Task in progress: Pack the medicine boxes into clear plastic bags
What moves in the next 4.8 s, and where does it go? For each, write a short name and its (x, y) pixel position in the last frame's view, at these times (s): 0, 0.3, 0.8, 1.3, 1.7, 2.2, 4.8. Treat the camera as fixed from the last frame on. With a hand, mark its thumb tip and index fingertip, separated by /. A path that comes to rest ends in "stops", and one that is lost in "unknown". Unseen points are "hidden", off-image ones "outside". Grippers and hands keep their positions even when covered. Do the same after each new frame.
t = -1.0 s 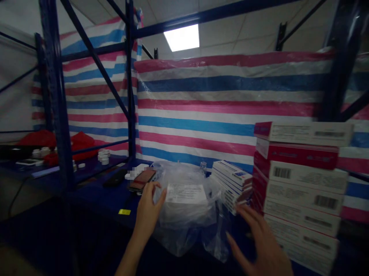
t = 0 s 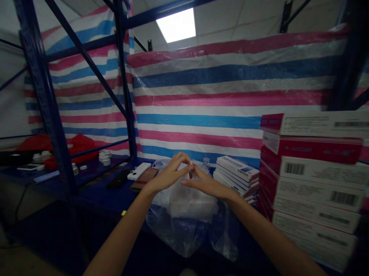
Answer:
white medicine box: (193, 204) (193, 204) (193, 204) (193, 204) (193, 204) (192, 200) outside
clear plastic bag: (190, 196) (191, 196) (192, 197) (193, 196) (191, 194) (190, 196) outside
left hand: (192, 166)/(193, 167) (194, 171)/(195, 162) (189, 171)/(189, 168) (193, 181)/(192, 172) (187, 172)/(191, 176) (170, 177)/(176, 179) (205, 202)/(206, 188)
right hand: (183, 178)/(182, 166) (189, 165)/(182, 172) (191, 168)/(187, 174) (194, 169)/(191, 178) (195, 174)/(189, 172) (205, 184)/(208, 186) (243, 236)/(237, 204)

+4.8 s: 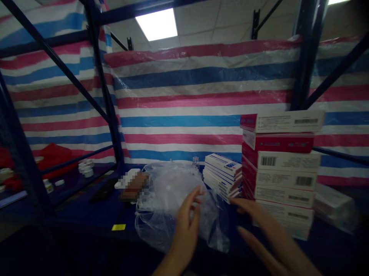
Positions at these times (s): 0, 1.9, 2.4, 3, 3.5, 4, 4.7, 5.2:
pink and white medicine box: (283, 122) (283, 122) (283, 122) (283, 122) (283, 122) (283, 119) (186, 203) (173, 195)
clear plastic bag: (180, 203) (179, 207) (182, 204) (186, 207) (187, 213) (179, 207) (178, 222) (172, 217)
left hand: (196, 201)/(196, 187) (160, 217)/(167, 198) (166, 215)/(176, 196) (177, 204)/(181, 188) (178, 192)/(176, 174) (155, 191)/(154, 185) (152, 185)/(153, 186) (156, 189)/(155, 195)
right hand: (230, 227)/(224, 197) (196, 204)/(192, 201) (192, 207)/(189, 203) (200, 205)/(192, 189) (280, 131)/(253, 101) (282, 119)/(259, 107) (191, 214)/(175, 183) (173, 208)/(168, 180)

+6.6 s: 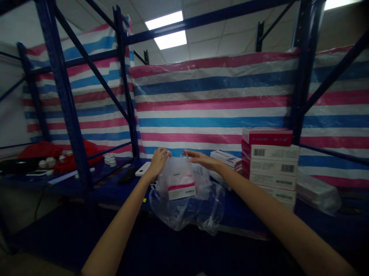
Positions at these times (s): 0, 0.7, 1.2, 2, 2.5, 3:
left hand: (169, 152)/(171, 157) (177, 170)/(176, 175) (177, 173)/(180, 173) (175, 168)/(175, 172) (164, 173)/(166, 174) (167, 184)/(168, 175)
right hand: (189, 161)/(183, 153) (181, 166)/(180, 172) (182, 172)/(181, 172) (181, 172)/(174, 167) (191, 190)/(185, 183) (175, 188)/(169, 174)

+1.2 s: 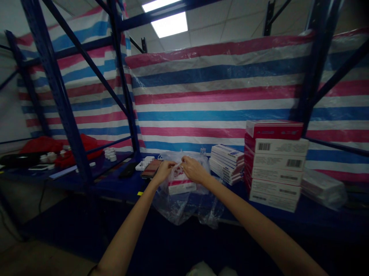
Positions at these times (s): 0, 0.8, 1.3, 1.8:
left hand: (177, 168)/(180, 168) (175, 163)/(175, 167) (164, 168)/(166, 169) (167, 179)/(167, 170)
right hand: (182, 167)/(181, 167) (181, 167)/(174, 162) (191, 185)/(185, 178) (175, 183)/(169, 169)

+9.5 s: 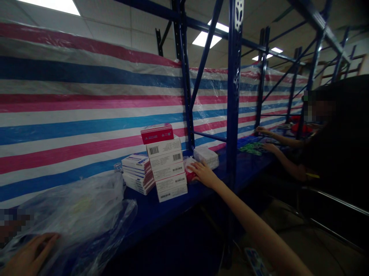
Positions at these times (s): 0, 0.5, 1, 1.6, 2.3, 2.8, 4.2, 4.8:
white medicine box: (206, 156) (204, 157) (202, 158) (201, 159) (197, 163) stops
clear plastic bag: (208, 158) (205, 158) (203, 159) (202, 160) (198, 163) stops
clear plastic bag: (81, 222) (81, 222) (81, 222) (81, 222) (84, 231) (82, 247) outside (67, 245)
right hand: (192, 178)/(187, 167) (212, 151)/(215, 147) (206, 154)/(204, 154) (209, 156)/(209, 155) (111, 223)/(100, 208) (114, 187)/(110, 188) (109, 254)/(102, 246) (81, 192)/(75, 196)

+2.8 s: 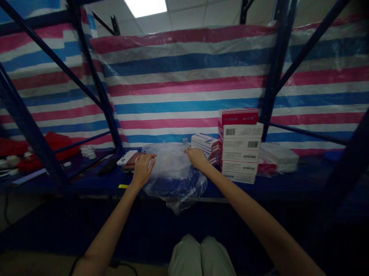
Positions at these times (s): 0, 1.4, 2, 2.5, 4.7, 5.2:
clear plastic bag: (175, 180) (171, 204) (174, 174) (166, 160) (165, 164) (173, 163)
left hand: (155, 160)/(157, 157) (144, 157)/(145, 157) (161, 159)/(165, 151) (146, 150)/(147, 149) unknown
right hand: (190, 154)/(186, 153) (187, 192)/(183, 186) (180, 148)/(177, 149) (151, 172)/(144, 160) (184, 163)/(179, 160) (189, 163)/(185, 163)

